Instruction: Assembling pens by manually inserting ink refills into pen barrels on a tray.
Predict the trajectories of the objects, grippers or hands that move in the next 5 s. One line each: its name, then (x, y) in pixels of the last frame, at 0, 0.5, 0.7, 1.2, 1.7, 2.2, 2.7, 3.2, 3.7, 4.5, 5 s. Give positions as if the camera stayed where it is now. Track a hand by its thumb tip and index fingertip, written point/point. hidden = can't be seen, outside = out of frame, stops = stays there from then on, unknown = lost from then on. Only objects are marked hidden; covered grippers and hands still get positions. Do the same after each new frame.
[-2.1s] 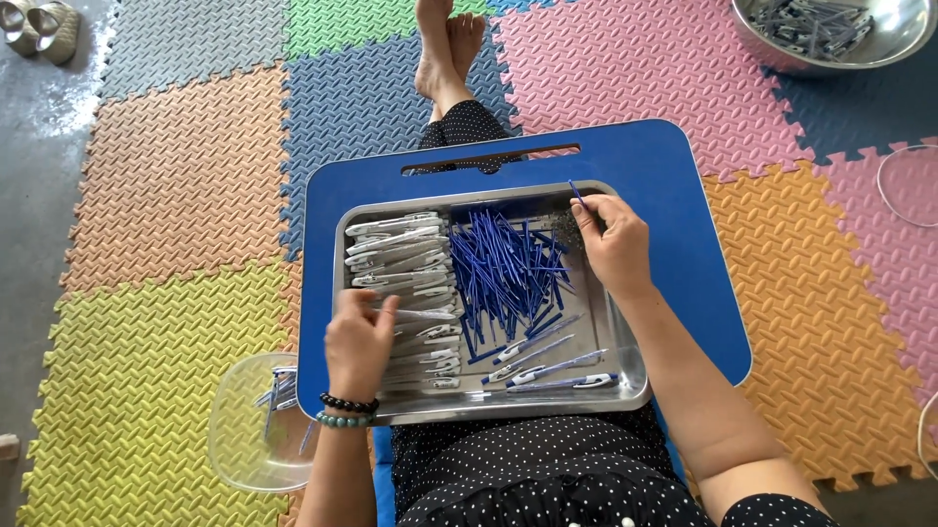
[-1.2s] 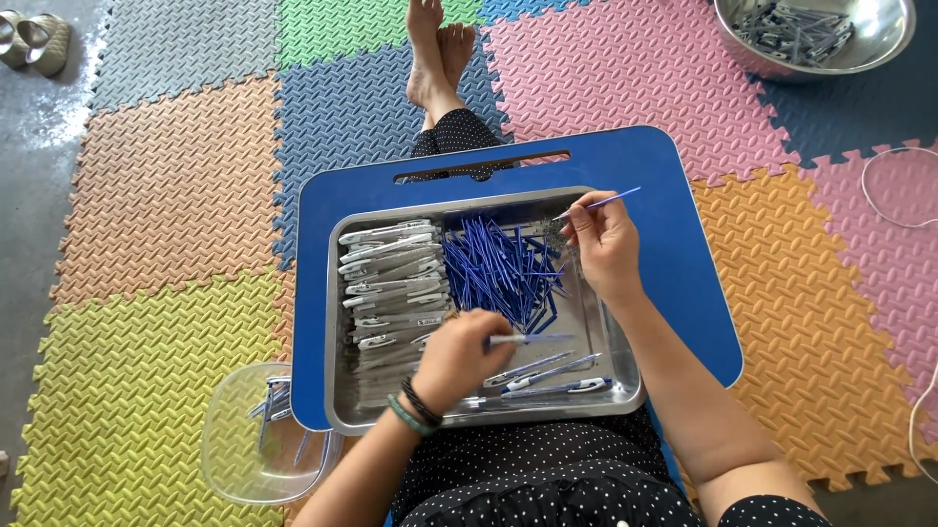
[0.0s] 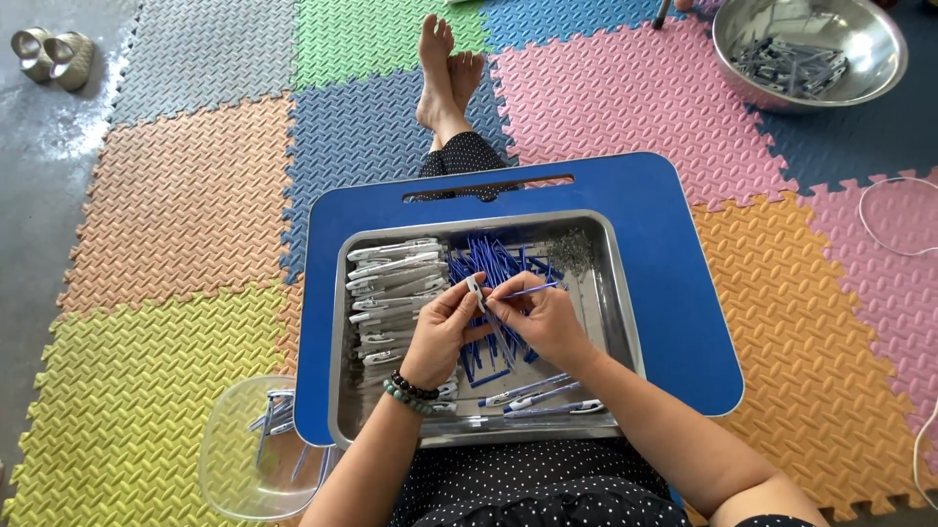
thin blue ink refill: (522, 291) (507, 317) (516, 272) hidden hidden hidden (520, 272) (501, 309) (597, 218) (587, 223) (590, 220)
clear pen barrel with white clip: (484, 307) (481, 306) (471, 305) (493, 343) (495, 350) (484, 333) (472, 358) (461, 332) (399, 290) hidden hidden
clear pen barrel with white clip: (523, 389) (523, 389) (523, 389) (523, 389) (523, 389) (523, 389) (523, 389) (523, 389) (523, 389) (540, 383) (537, 351)
left hand: (470, 294)/(479, 274) (472, 295)/(479, 278) (459, 289)/(464, 270) (490, 320)/(491, 306) (498, 332)/(504, 308) (481, 317)/(491, 290) (479, 311)/(490, 305) (471, 304)/(479, 304) (360, 283)/(355, 279) (513, 399)/(507, 392) (506, 362)/(506, 360)
right hand: (488, 307)/(494, 302) (487, 314)/(484, 309) (499, 298)/(508, 258) (501, 288)/(506, 300) (563, 241)/(546, 243) (553, 246)/(543, 251) (520, 267)/(518, 273) (503, 291)/(502, 292) (591, 223)/(597, 221) (581, 233)/(583, 229) (583, 229)/(585, 227)

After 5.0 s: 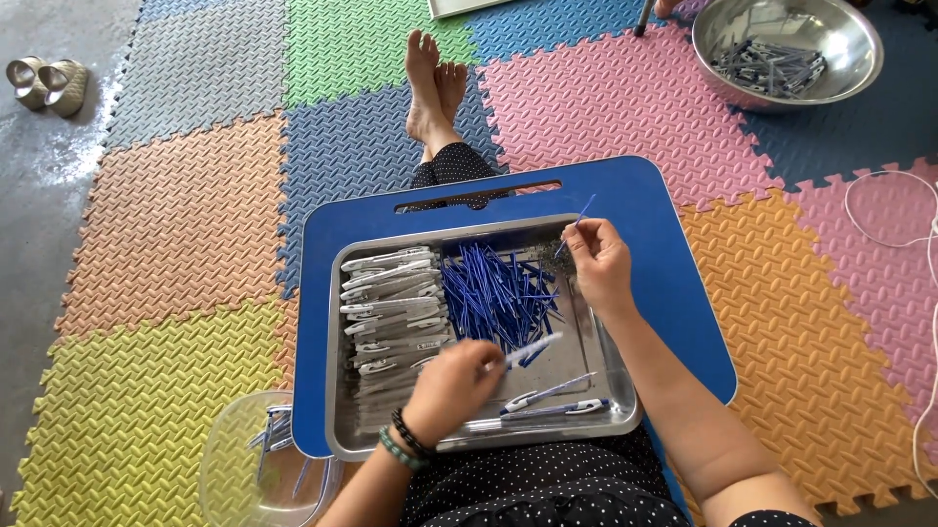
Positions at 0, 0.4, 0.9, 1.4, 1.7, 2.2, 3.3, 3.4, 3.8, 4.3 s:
thin blue ink refill: (576, 224) (570, 227) (511, 278) (504, 291) (512, 295) (503, 304) (503, 309) (517, 291) hidden hidden
clear pen barrel with white clip: (522, 353) (470, 300) (468, 312) (470, 315) (472, 315) (470, 313) (473, 309) (465, 311) (474, 335) (485, 344)
left hand: (499, 367)/(499, 365) (459, 290)/(443, 272) (448, 289)/(451, 268) (451, 291)/(458, 269) (453, 291)/(460, 269) (459, 296)/(458, 271) (462, 298)/(463, 277) (453, 297)/(454, 276) (470, 316)/(470, 298) (488, 335)/(491, 318)
right hand: (570, 233)/(572, 231) (552, 229)/(563, 219) (485, 295)/(497, 285) (477, 310)/(483, 302) (478, 309)/(482, 302) (474, 312)/(478, 307) (474, 312)/(475, 297) (482, 307)/(487, 269) (486, 288)/(482, 286) (510, 265)/(502, 273)

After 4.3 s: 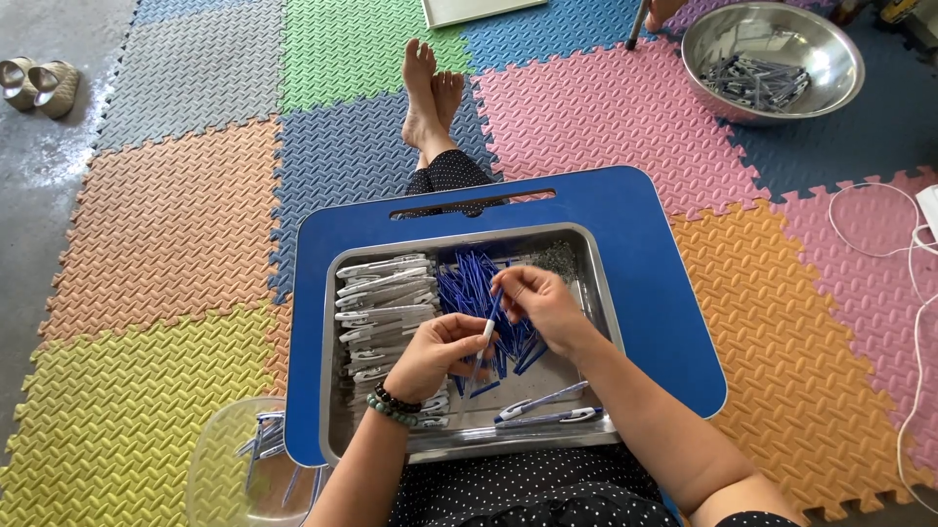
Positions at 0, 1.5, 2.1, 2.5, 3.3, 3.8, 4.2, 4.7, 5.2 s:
thin blue ink refill: hidden (495, 293) (487, 315) (558, 239) (583, 233) (593, 225) (593, 231) (547, 264) (514, 294)
clear pen barrel with white clip: (482, 348) (464, 353) (433, 328) (424, 297) (382, 306) hidden hidden hidden hidden
clear pen barrel with white clip: (541, 401) (541, 401) (541, 401) (541, 401) (541, 401) (541, 401) (546, 389) (496, 328) (463, 308)
left hand: (485, 340)/(488, 323) (470, 324)/(480, 324) (455, 314)/(468, 314) (381, 286)/(382, 272) (331, 295)/(334, 302) (474, 356)/(468, 356) (516, 404)/(513, 399) (491, 321)/(488, 309) (450, 294)/(457, 275)
right hand: (508, 270)/(500, 278) (490, 293)/(490, 310) (483, 303)/(477, 308) (544, 244)/(541, 247) (571, 232)/(571, 236) (581, 226)/(574, 233) (580, 235)/(574, 237) (511, 272)/(519, 268) (477, 309)/(483, 302)

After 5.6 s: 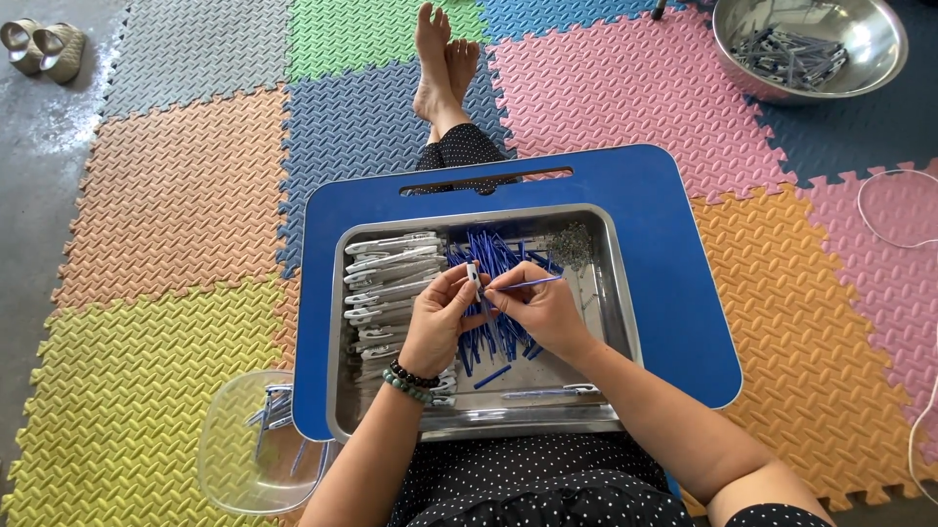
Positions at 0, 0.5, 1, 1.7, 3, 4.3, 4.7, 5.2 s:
thin blue ink refill: (525, 284) (512, 309) hidden hidden (514, 271) (523, 273) (594, 227) (604, 223)
clear pen barrel with white clip: (479, 297) (478, 299) (473, 299) (498, 337) (477, 344) (452, 328) (405, 313) hidden
left hand: (469, 281)/(473, 261) (471, 283)/(470, 265) (463, 283)/(465, 262) (499, 320)/(505, 302) (481, 299)/(493, 293) (463, 290)/(474, 286) (421, 316)/(429, 303) (520, 383)/(521, 370)
right hand: (485, 297)/(493, 290) (486, 303)/(486, 297) (496, 294)/(499, 255) (521, 261)/(509, 269) (508, 274)/(499, 285) (536, 255)/(527, 266) (592, 218)/(584, 229) (612, 216)/(593, 228)

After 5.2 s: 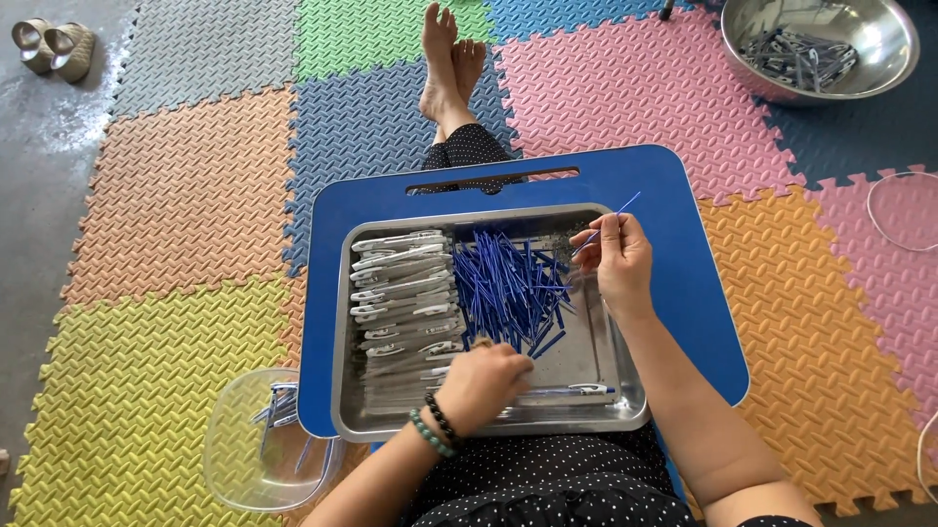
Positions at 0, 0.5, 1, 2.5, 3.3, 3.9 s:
thin blue ink refill: (607, 222) (608, 226) (572, 251) (530, 310) hidden hidden
clear pen barrel with white clip: (566, 391) (570, 391) (503, 301) (502, 303) (512, 320) (507, 338)
blue ink refill: hidden hidden hidden hidden (525, 274) (557, 264)
left hand: (521, 381)/(523, 368) (555, 393)/(561, 380) (496, 307)/(496, 279) (495, 307)/(496, 281) (505, 328)/(517, 303) (500, 349)/(518, 299)
right hand: (615, 216)/(596, 227) (578, 236)/(582, 223) (537, 259)/(546, 255) (504, 298)/(502, 296) (533, 251)/(524, 257) (602, 221)/(589, 221)

